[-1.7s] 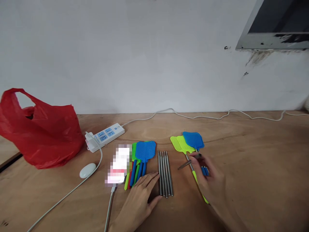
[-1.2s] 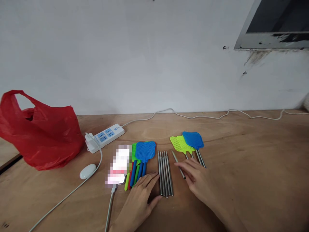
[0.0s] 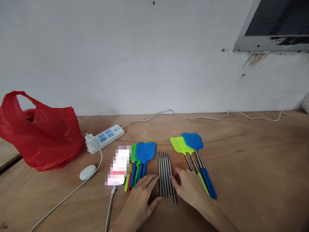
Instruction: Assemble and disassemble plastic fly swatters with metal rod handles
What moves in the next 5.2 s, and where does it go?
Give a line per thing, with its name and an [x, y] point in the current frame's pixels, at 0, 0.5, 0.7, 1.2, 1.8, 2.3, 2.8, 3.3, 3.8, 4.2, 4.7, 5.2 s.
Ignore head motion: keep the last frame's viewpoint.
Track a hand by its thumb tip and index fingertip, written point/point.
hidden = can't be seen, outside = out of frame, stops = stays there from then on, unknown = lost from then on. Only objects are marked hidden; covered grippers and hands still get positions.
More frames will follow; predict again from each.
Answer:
lime swatter head: [176, 144] [176, 144] [176, 144] [176, 145] [179, 137] [198, 138] [196, 143] [186, 148] [193, 168] [197, 166] [202, 166] [203, 167]
lime handle grip: [197, 180] [200, 186] [201, 189] [203, 195] [196, 195] [178, 190] [161, 189] [154, 181] [148, 191] hidden hidden hidden
metal rod: [189, 164] [189, 164] [189, 164] [189, 162] [186, 163] [187, 166] [177, 168] [166, 167] [168, 184] stops
left hand: [156, 195]/[162, 176] [156, 197]/[161, 177] [156, 197]/[161, 177] [157, 192]/[162, 183] [158, 191]/[164, 184] [157, 190]/[162, 185] [162, 191]/[163, 191] [150, 184]/[151, 186] [149, 183]/[143, 197] [159, 186]/[157, 191] [151, 186]/[151, 189] [153, 187]/[149, 193]
right hand: [175, 176]/[176, 180] [174, 171]/[175, 175] [177, 168]/[178, 171] [190, 166]/[189, 163] [184, 163]/[186, 167] [187, 157]/[181, 163] [182, 163]/[175, 156] [185, 167]/[179, 165] [177, 179]/[176, 181] [172, 179]/[173, 183] [177, 177]/[178, 184] [176, 176]/[177, 184]

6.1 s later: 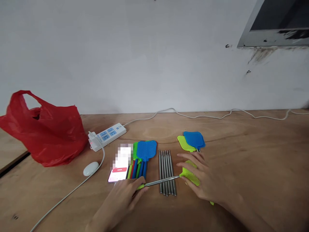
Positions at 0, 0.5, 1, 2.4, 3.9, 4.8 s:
lime swatter head: [192, 173] [194, 174] [193, 179] [198, 158] [175, 136] [169, 135]
lime handle grip: [140, 187] [143, 186] hidden [154, 192] hidden [102, 168]
metal rod: [162, 181] [162, 181] [164, 185] [164, 185] [187, 179] [191, 178]
left hand: [146, 186]/[144, 192] [147, 186]/[146, 190] [154, 190]/[152, 195] [159, 190]/[155, 204] [127, 161]/[135, 164] [154, 170]/[158, 168]
right hand: [185, 173]/[179, 168] [191, 166]/[188, 162] [190, 169]/[187, 167] [172, 179]/[168, 180] [186, 161]/[177, 159] [186, 160]/[181, 163]

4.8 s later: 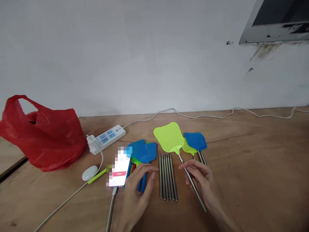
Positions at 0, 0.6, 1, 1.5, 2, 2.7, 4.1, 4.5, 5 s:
lime swatter head: [169, 137] [166, 141] [165, 142] [165, 143] [165, 142] [168, 141] [154, 166] [149, 164] [153, 166]
lime handle grip: [99, 175] [104, 172] [132, 170] hidden hidden hidden hidden hidden hidden
metal rod: [193, 184] [191, 185] [189, 184] [190, 184] [190, 184] [191, 182] [174, 181] [169, 182] [176, 183]
blue swatter head: [137, 149] [137, 149] [137, 149] [137, 146] [147, 152] [149, 152] [143, 148] stops
left hand: [153, 175]/[158, 174] [101, 172]/[103, 170] [132, 173]/[132, 168] [138, 160]/[141, 155] [145, 163]/[146, 155] [144, 163]/[147, 159] [148, 162]/[147, 157] [141, 158]/[137, 151] [151, 162]/[147, 169]
right hand: [186, 164]/[181, 168] [184, 166]/[179, 170] [182, 166]/[178, 170] [181, 166]/[177, 170] [182, 165]/[178, 170] [182, 163]/[178, 167] [173, 181]/[170, 189] [167, 180]/[173, 199] [173, 182]/[173, 190]

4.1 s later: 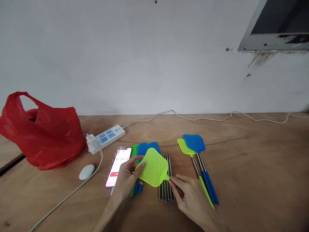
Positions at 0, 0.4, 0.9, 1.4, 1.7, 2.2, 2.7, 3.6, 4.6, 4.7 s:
lime swatter head: [153, 167] [148, 165] [152, 166] [121, 148] [152, 171] [160, 160] [149, 151] stops
metal rod: [173, 182] [168, 183] [175, 184] [186, 179] [191, 175] [190, 183] [194, 186] [163, 143] [189, 171] [188, 170]
left hand: [148, 162]/[146, 158] [141, 158]/[137, 152] [151, 163]/[146, 170] [123, 148]/[124, 152] [154, 165]/[149, 174] [155, 162]/[152, 154] [142, 150]/[144, 144] [140, 163]/[142, 160] [150, 164]/[153, 157] [150, 164]/[154, 158]
right hand: [172, 182]/[169, 190] [167, 180]/[172, 200] [172, 183]/[172, 191] [180, 178]/[182, 190] [180, 169]/[175, 171] [175, 165]/[169, 163] [179, 165]/[173, 163] [156, 146]/[158, 142] [178, 145]/[174, 155] [179, 146]/[175, 156]

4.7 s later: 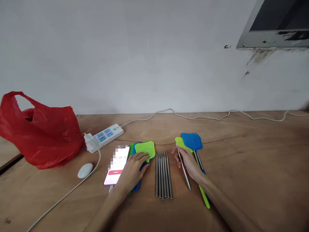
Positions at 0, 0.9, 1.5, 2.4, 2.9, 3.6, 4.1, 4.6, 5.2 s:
metal rod: [184, 168] [180, 176] [167, 175] stops
lime fly swatter: [200, 186] [200, 186] [200, 186] [190, 174] [181, 168] stops
blue fly swatter: [198, 160] [198, 160] [198, 160] [189, 156] [181, 162] [185, 164] stops
blue fly swatter: [201, 162] [201, 162] [201, 162] [201, 162] [201, 162] [200, 162] [200, 162] [203, 161] [199, 168]
blue handle grip: [208, 186] [208, 186] [208, 186] [208, 186] hidden hidden [206, 190] [213, 190] [199, 201]
left hand: [148, 163]/[152, 157] [149, 158]/[151, 160] [150, 158]/[152, 161] [149, 160]/[152, 162] [149, 160]/[151, 162] [154, 172]/[160, 181] unknown
right hand: [176, 145]/[172, 155] [174, 151]/[173, 147] [183, 151]/[187, 155] [186, 157]/[188, 161] [186, 162]/[186, 163] unknown

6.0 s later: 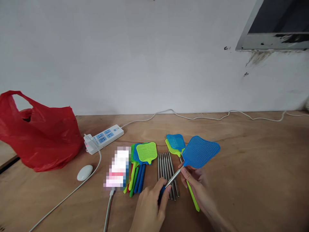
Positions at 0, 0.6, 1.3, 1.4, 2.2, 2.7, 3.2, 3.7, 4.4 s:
blue fly swatter: [177, 174] [175, 174] [176, 173] [176, 173] [186, 167] [177, 172] [172, 175] [174, 173] [207, 158]
blue handle grip: [162, 193] [157, 189] [151, 192] [150, 192] [146, 196] [150, 196] [151, 193] [156, 187] hidden
left hand: [168, 187]/[170, 195] [163, 185]/[162, 191] [157, 189]/[155, 196] [156, 189]/[155, 193] [154, 192]/[153, 198] [152, 191]/[153, 200] [154, 190]/[156, 193] [160, 186]/[162, 188] [140, 187]/[144, 192]
right hand: [181, 168]/[179, 169] [181, 168]/[180, 170] [184, 165]/[184, 168] [184, 165]/[184, 167] [199, 157]/[200, 160] [191, 157]/[183, 162] [182, 165]/[172, 170] [175, 169]/[170, 175] [207, 151]/[207, 155]

